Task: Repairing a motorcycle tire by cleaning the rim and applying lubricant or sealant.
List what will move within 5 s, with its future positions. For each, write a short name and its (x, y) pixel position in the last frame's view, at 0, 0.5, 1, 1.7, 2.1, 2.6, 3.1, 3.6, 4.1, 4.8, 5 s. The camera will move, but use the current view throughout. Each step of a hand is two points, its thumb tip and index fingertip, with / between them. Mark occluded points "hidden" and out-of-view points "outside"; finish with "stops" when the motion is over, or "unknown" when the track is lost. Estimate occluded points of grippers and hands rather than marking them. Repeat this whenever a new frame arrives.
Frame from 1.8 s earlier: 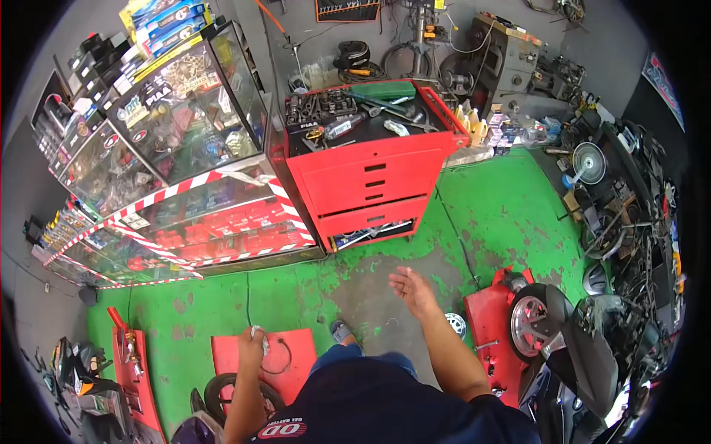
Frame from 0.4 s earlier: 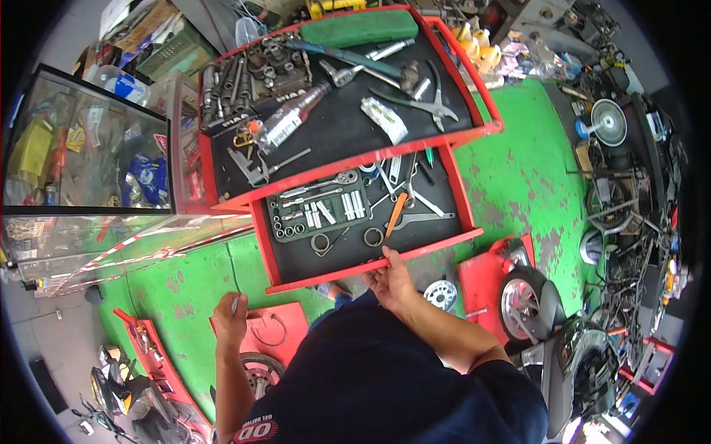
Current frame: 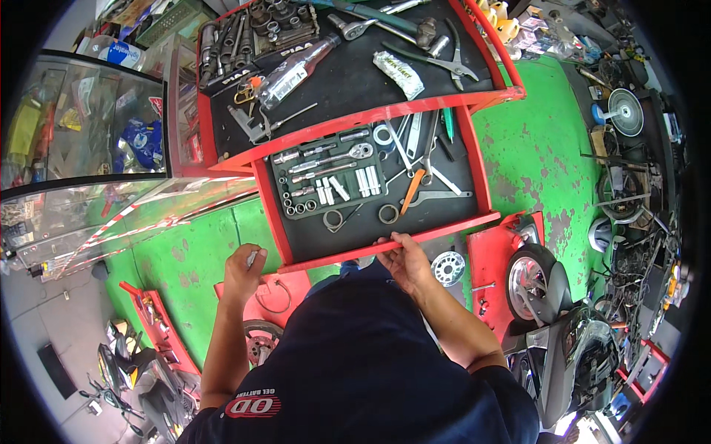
crumpled silver-white tube: (252, 259) (260, 267) (259, 271) (328, 215) (329, 208) (329, 197) (323, 199) (301, 198) (274, 196) (300, 131) hidden
red drawer with sockets and wrenches: (372, 186) (375, 179) (375, 179) (375, 179) (375, 179) (375, 179) (375, 179) (375, 179) (373, 180) (355, 155) hidden
green socket set tray: (329, 172) (329, 172) (329, 174) (331, 172) (332, 166) (336, 157) (336, 159) (330, 165) (334, 161) hidden hidden
left hand: (263, 250)/(260, 252) (272, 262)/(268, 268) (271, 265)/(268, 268) (336, 216)/(329, 208) (337, 204)/(329, 200) (339, 193)/(331, 189) (334, 199)/(326, 192) (337, 208)/(329, 203) (292, 182)/(286, 177) (307, 117)/(296, 133) (306, 121)/(293, 138)
right hand: (396, 232)/(393, 237) (394, 195)/(402, 185) (389, 187)/(386, 178) (390, 197)/(386, 187) (386, 196)/(378, 188) (395, 208)/(389, 199) (383, 202)/(382, 199) (388, 260)/(390, 258) (385, 238)/(385, 230) (362, 136)/(359, 139) (362, 169)/(359, 171)

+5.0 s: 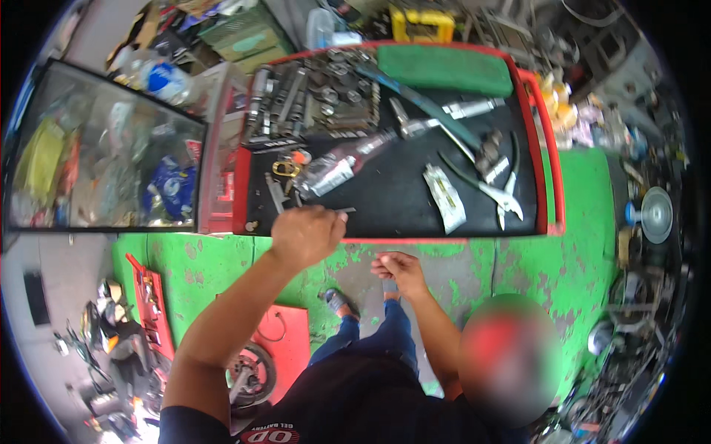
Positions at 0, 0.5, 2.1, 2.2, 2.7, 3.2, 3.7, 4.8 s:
crumpled silver-white tube: hidden hidden hidden hidden (275, 223) (272, 221) (273, 222) (253, 216)
red drawer with screwdrivers and hex keys: hidden (392, 240) (394, 268) stops
orange-handled T hex wrench: hidden hidden (446, 244) (446, 244) (446, 244) (446, 244) (446, 244) (426, 249)
left hand: (341, 217)/(325, 227) (330, 213)/(316, 222) (303, 190)/(296, 203) (300, 189)/(293, 202) (276, 194)/(292, 181) (270, 193)/(290, 179) (268, 191)/(292, 180) (247, 193)/(269, 172)
right hand: (385, 259)/(381, 258) (395, 232)/(406, 240) (431, 271)/(438, 268) (431, 267)/(441, 264) (436, 263)/(448, 258) (445, 268)/(451, 263) (446, 266)/(451, 264) (429, 262)/(450, 251)

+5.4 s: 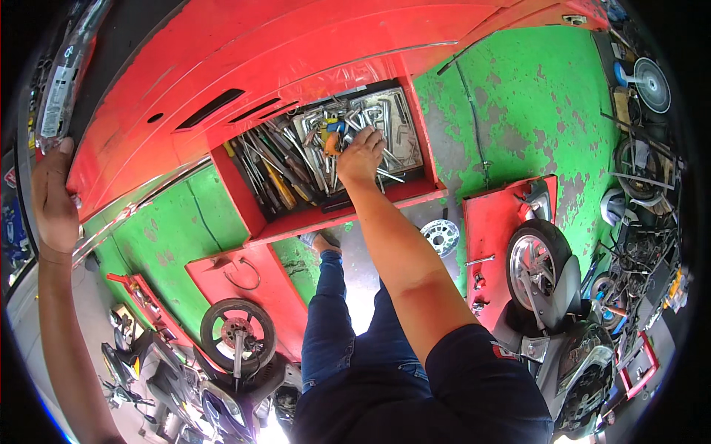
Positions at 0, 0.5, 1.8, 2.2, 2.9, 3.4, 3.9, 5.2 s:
right hand: (348, 142)/(376, 126) (379, 145)/(404, 131) (395, 132)/(403, 129) (401, 136)/(398, 135) (365, 165)/(364, 160) (396, 137)/(404, 137) (399, 131)/(402, 137) (403, 147)/(402, 137)

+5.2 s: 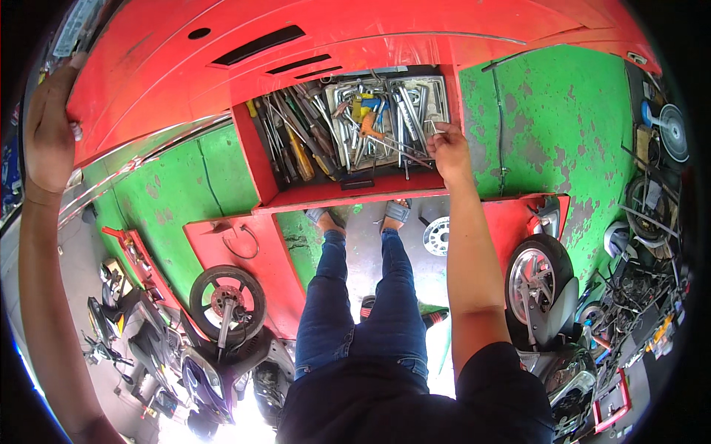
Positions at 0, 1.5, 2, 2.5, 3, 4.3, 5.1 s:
crumpled silver-white tube: (76, 131) (86, 119) (92, 117) (95, 61) (248, 380) (210, 431) (227, 330)
hex key set in yellow holder: (360, 109) (360, 109) (361, 103) (345, 178) (275, 391) (243, 401) (279, 282)
small silver hex key: hidden hidden hidden hidden hidden outside (270, 371)
left hand: (59, 104)/(74, 58) (59, 98)/(72, 59) (68, 93)/(82, 57) (113, 40)/(123, 45) (295, 411)/(285, 363) outside/(242, 439) (249, 360)/(253, 329)
right hand: (434, 136)/(434, 126) (379, 111)/(395, 107) (356, 112)/(371, 110) (356, 192)/(383, 148) (288, 427)/(305, 427) outside (272, 400)/(287, 346)

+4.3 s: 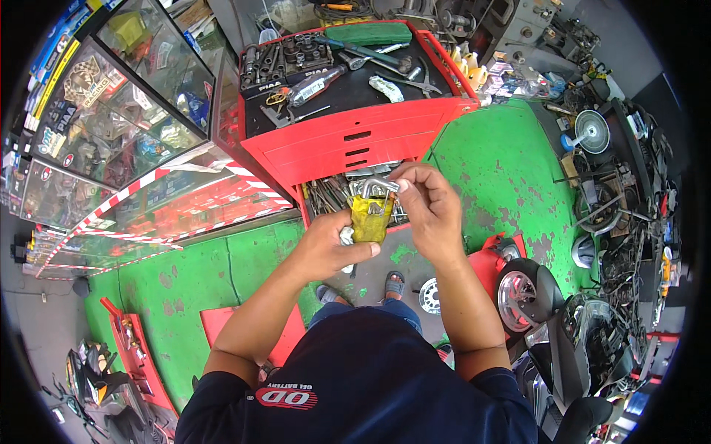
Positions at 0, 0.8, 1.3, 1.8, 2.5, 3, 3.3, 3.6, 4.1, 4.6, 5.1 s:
crumpled silver-white tube: (347, 244) (328, 255) (313, 258) hidden hidden (166, 324) (119, 314) (85, 312) (77, 312) (59, 289) (51, 299)
red drawer with screwdrivers and hex keys: (350, 198) (350, 198) (350, 198) (363, 215) (340, 194) hidden hidden hidden hidden hidden hidden
hex key set in yellow holder: (371, 215) (349, 250) (384, 213) (368, 186) hidden hidden hidden hidden hidden hidden hidden
small silver hex key: (391, 186) (373, 227) hidden hidden hidden (161, 276) (101, 303) (76, 309) (66, 301) (46, 293) (35, 295)
left hand: (375, 250)/(372, 232) (342, 272)/(343, 258) (328, 257)/(312, 255) (340, 387)/(328, 394) (303, 361)/(300, 362) (164, 319)/(166, 319) (107, 310)/(114, 305) (79, 313)/(80, 306) (73, 313)/(75, 306) (56, 289)/(57, 285) (50, 298)/(50, 297)
right hand: (401, 185)/(400, 184) (381, 224)/(379, 218) (390, 199)/(393, 210) (378, 244)/(382, 245) (382, 195)/(384, 195) (162, 275)/(163, 273) (95, 300)/(96, 301) (72, 307)/(74, 310) (63, 297)/(64, 298) (44, 288)/(45, 289) (32, 295)/(33, 296)

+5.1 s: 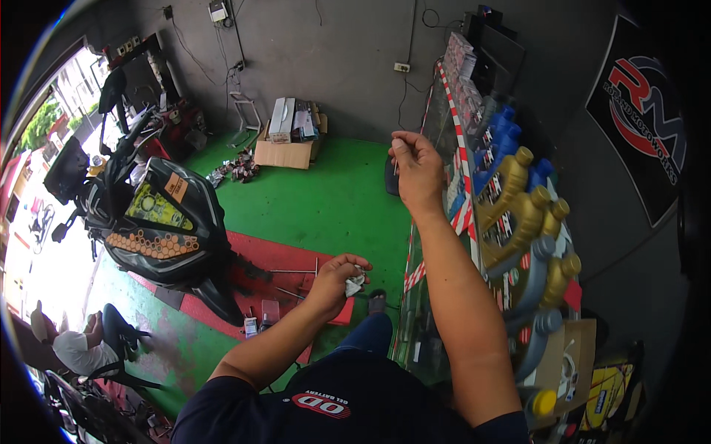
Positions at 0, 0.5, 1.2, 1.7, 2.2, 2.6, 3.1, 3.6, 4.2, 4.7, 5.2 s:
crumpled silver-white tube: (354, 283) (344, 137) (249, 131) (182, 142) (140, 136) (118, 133) (99, 131) (101, 103) (121, 91) stops
small silver hex key: (394, 162) hidden hidden hidden hidden hidden (122, 91) (107, 83) hidden hidden (123, 77)
left hand: (359, 271)/(365, 264) (344, 129)/(347, 128) (242, 126)/(241, 127) (174, 139)/(175, 143) (141, 141)/(141, 145) (121, 150)/(121, 153) (102, 130)/(99, 130) (102, 102)/(101, 103) (120, 90)/(121, 89) (121, 90)/(123, 87) (124, 90)/(127, 90)
right hand: (396, 140)/(393, 137) (401, 124)/(398, 123) (361, 155)/(361, 159) (267, 125)/(266, 127) (239, 142)/(240, 144) (156, 122)/(155, 123) (122, 91)/(121, 91) (107, 83)/(107, 83) (115, 80)/(115, 79) (122, 73)/(122, 72) (123, 78)/(125, 76)

